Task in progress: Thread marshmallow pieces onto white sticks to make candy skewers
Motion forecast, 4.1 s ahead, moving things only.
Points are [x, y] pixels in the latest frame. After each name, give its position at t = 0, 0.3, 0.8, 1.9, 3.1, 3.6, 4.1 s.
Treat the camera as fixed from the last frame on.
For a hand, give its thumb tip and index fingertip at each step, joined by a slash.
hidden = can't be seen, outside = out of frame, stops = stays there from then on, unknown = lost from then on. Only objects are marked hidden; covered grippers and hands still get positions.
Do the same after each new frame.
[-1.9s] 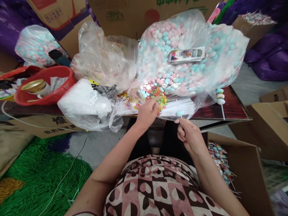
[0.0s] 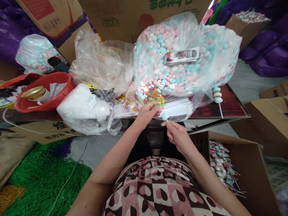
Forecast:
white stick with blue marshmallow: [166, 118] [166, 117] [166, 118] [165, 121] [167, 117] [174, 115] [175, 116]
small yellow-green gummy candy: [160, 104] [161, 106] [162, 106] [160, 108] hidden [173, 109] [174, 110]
left hand: [161, 106]/[162, 103] [162, 106]/[161, 104] [163, 106]/[162, 104] [160, 107]/[158, 105] [166, 109]/[169, 109] [144, 91]/[146, 90] [159, 88]/[161, 88]
right hand: [166, 122]/[162, 124] [166, 122]/[162, 124] [166, 122]/[162, 124] [165, 125]/[161, 128] [166, 119]/[165, 125] [173, 118]/[167, 121] [175, 118]/[168, 122]

